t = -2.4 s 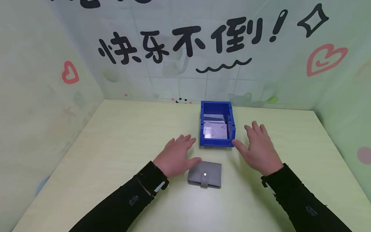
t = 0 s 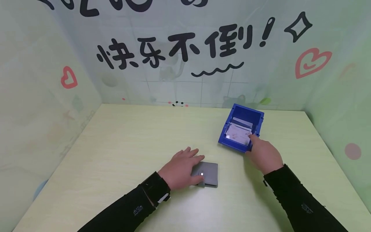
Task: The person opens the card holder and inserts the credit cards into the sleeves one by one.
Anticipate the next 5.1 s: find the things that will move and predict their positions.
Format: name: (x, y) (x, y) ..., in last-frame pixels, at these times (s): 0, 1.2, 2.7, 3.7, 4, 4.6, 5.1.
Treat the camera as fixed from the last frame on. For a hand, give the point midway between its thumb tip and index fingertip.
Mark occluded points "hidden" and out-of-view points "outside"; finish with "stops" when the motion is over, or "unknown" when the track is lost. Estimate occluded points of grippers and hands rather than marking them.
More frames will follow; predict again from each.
gray card holder: (203, 174) (200, 170) (200, 164) stops
left hand: (201, 166) (196, 167) (196, 161) (199, 163) stops
right hand: (244, 144) (223, 141) (201, 163) stops

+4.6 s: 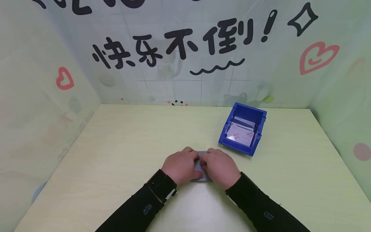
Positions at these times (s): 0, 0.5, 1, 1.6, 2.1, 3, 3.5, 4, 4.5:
gray card holder: (201, 166) (200, 166) (202, 166) (204, 167) (204, 166) (201, 166) (196, 165) (194, 164) (193, 164)
left hand: (198, 165) (198, 164) (197, 164) (209, 167) (210, 163) (189, 153) (179, 154) (182, 161) (198, 165)
right hand: (200, 164) (201, 163) (206, 165) (210, 163) stops

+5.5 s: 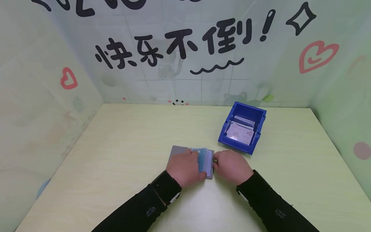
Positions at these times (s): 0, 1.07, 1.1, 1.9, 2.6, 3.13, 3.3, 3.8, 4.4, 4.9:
left hand: (198, 162) (189, 160) (188, 160) (183, 150) (182, 155) (187, 159) stops
right hand: (209, 161) (205, 164) (205, 164) (205, 164) (206, 163) (206, 164) (207, 163) (228, 134) (233, 133) (234, 132)

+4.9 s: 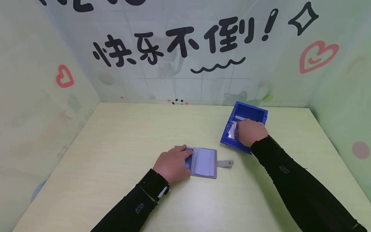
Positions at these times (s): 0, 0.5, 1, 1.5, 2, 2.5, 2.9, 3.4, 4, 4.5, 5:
pink floral credit card: (240, 133) (240, 133) (240, 132) (239, 133) (239, 132) (238, 131) (239, 131) (239, 131) (241, 125) (222, 137) (205, 150)
right hand: (234, 131) (235, 131) (234, 131) (234, 132) (233, 130) (233, 129) (234, 130) (235, 125) (237, 119) (222, 131) (206, 143)

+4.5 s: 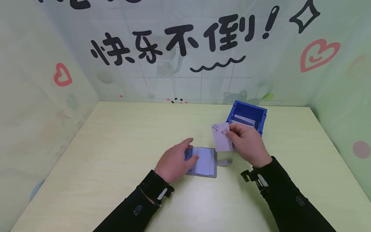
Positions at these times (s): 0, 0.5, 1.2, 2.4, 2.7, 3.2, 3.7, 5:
pink floral credit card: (222, 137) (205, 150) (190, 154) (188, 159) (189, 158) (193, 159) (196, 160) (201, 160)
left hand: (193, 146) (196, 144) (184, 145) (183, 150) (185, 150) (186, 152) (189, 154) (195, 157)
right hand: (221, 130) (205, 143) (203, 161) (204, 165) unknown

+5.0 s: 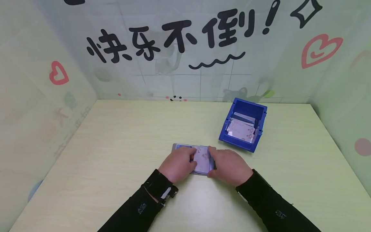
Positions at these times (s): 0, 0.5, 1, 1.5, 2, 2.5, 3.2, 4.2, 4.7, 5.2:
pink floral credit card: (201, 159) (201, 159) (201, 158) (200, 156) (197, 155) (190, 154) (183, 156) (182, 159) (183, 159) (186, 159)
left hand: (194, 156) (196, 161) (200, 159) (201, 157) (196, 155) (187, 151) (179, 147) (180, 154) (183, 156) (185, 156)
right hand: (204, 159) (206, 157) (206, 154) (203, 152) (202, 162) (202, 164) (202, 165) (207, 152) (230, 129) (230, 128)

